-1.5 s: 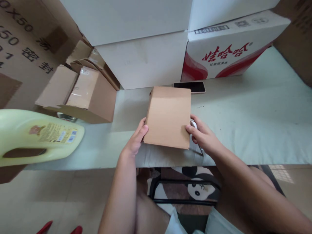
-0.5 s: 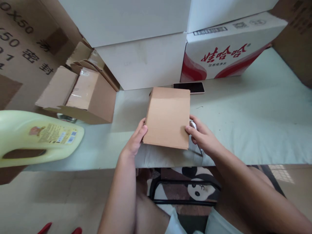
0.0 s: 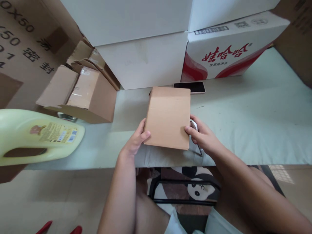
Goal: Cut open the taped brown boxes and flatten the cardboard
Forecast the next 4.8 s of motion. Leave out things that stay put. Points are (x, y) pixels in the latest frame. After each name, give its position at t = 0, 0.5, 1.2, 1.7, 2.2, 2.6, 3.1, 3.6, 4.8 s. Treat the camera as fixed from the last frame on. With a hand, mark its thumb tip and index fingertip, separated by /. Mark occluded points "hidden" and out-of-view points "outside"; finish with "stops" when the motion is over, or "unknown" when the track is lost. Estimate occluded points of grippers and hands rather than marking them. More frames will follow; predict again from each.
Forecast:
brown cardboard box: (168, 118) (166, 116) (162, 108) stops
white utility knife: (197, 138) (198, 136) (213, 129) (200, 114) (204, 116) (204, 116) (209, 117) (213, 115) (205, 139)
left hand: (149, 130)/(151, 118) (146, 128)/(149, 118) (145, 122)/(146, 114) stops
right hand: (184, 126)/(182, 116) (185, 125)/(185, 113) (240, 100)/(214, 109) (224, 106)/(205, 112) (206, 111)/(203, 116) (207, 110)/(204, 117) (210, 112)/(209, 118) (217, 107)/(217, 116) (191, 130)/(194, 131)

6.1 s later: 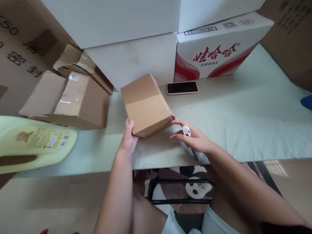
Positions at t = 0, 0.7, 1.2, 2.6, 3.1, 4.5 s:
brown cardboard box: (147, 106) (149, 107) (148, 107) (153, 108) stops
white utility knife: (191, 142) (195, 147) (195, 147) (193, 143) (193, 141) (190, 139)
right hand: (176, 137)/(170, 127) (179, 135)/(179, 131) (179, 136)/(180, 131) (178, 130)/(179, 125) (177, 129)/(179, 125) (176, 127)/(178, 124)

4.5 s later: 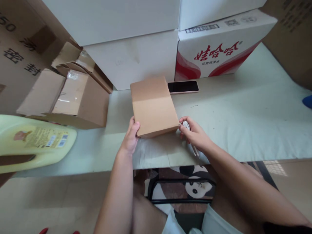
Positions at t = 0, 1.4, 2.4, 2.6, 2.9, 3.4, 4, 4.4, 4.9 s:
brown cardboard box: (154, 107) (144, 98) (138, 99) (138, 98) (132, 97) (127, 103) (140, 98) (145, 98) (150, 97)
white utility knife: (191, 138) (204, 126) (189, 118) (190, 116) (183, 119) (194, 120) (192, 117) (193, 122) (198, 120)
left hand: (137, 121)/(140, 116) (118, 123)/(131, 113) (117, 123)/(129, 111) (117, 123)/(132, 113) (112, 124)/(127, 111) (109, 122)/(124, 113) (117, 121)/(131, 111) (121, 120)/(132, 110) (126, 118)/(136, 109)
right hand: (177, 126)/(179, 124) (216, 100)/(206, 114) (198, 112)/(192, 117) (199, 111)/(192, 116) (194, 116)/(185, 119) (200, 115)/(194, 120) (204, 115)/(192, 116) (204, 117)/(191, 120) (208, 116)/(196, 120)

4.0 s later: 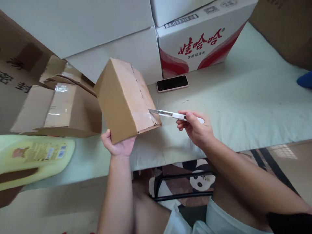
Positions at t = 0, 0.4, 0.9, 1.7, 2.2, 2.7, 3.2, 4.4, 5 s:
brown cardboard box: (127, 102) (132, 101) (137, 100) (129, 101) (144, 101) (150, 103) stops
white utility knife: (176, 116) (178, 120) (183, 118) (177, 119) (184, 115) (188, 118) (190, 119) (194, 123) (186, 125)
left hand: (105, 128)/(120, 116) (109, 127)/(122, 115) (115, 124)/(125, 114) (110, 126)/(120, 114) (125, 123)/(119, 114) (164, 128)/(156, 122) (170, 124)/(155, 113) (168, 122)/(154, 112) (168, 123)/(155, 113)
right hand: (186, 112)/(178, 114) (186, 115)/(177, 119) (191, 113)/(182, 117) (184, 116)/(175, 120) (185, 116)/(185, 116) (179, 115)/(175, 114) (178, 114)/(176, 114) (183, 117)/(180, 117) (174, 119)/(170, 118)

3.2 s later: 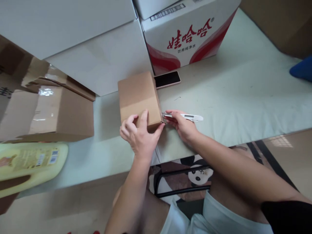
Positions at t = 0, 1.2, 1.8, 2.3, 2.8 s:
white utility knife: (181, 116) (185, 121) (177, 123) (183, 124) (188, 121)
left hand: (161, 123)/(146, 112) (159, 121)/(144, 112) (159, 122)/(145, 112) (157, 122)/(144, 112) (155, 122)/(138, 112)
right hand: (169, 112)/(167, 112) (174, 115)/(171, 115) (165, 118)/(162, 117) (173, 119)/(170, 118) (176, 114)/(171, 117)

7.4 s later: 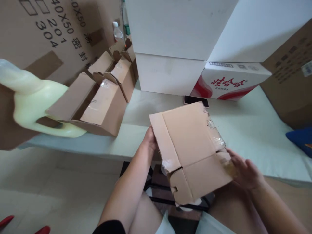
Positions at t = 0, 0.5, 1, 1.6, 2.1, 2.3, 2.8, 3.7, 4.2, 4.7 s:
brown cardboard box: (191, 150) (242, 138) (274, 77) stops
brown cardboard box: (95, 107) (95, 107) (95, 107) (95, 107) (109, 119) (146, 142) (171, 127) (164, 119) (173, 111) (175, 116)
left hand: (162, 122)/(168, 124) (180, 131)/(180, 130) (176, 125)/(176, 127) (25, 144)/(31, 148) (51, 124)/(65, 122) (93, 110)/(106, 112) (133, 106)/(143, 109) (139, 111)/(140, 106) (153, 117)/(151, 119) unknown
right hand: (246, 154)/(227, 153) (272, 165)/(275, 176) (269, 107)/(275, 110) (97, 134)/(82, 121) (124, 132)/(120, 132) (176, 146)/(168, 146) (201, 139)/(195, 122) (197, 129)/(192, 121) (193, 136)/(192, 116) (192, 131)/(191, 116)

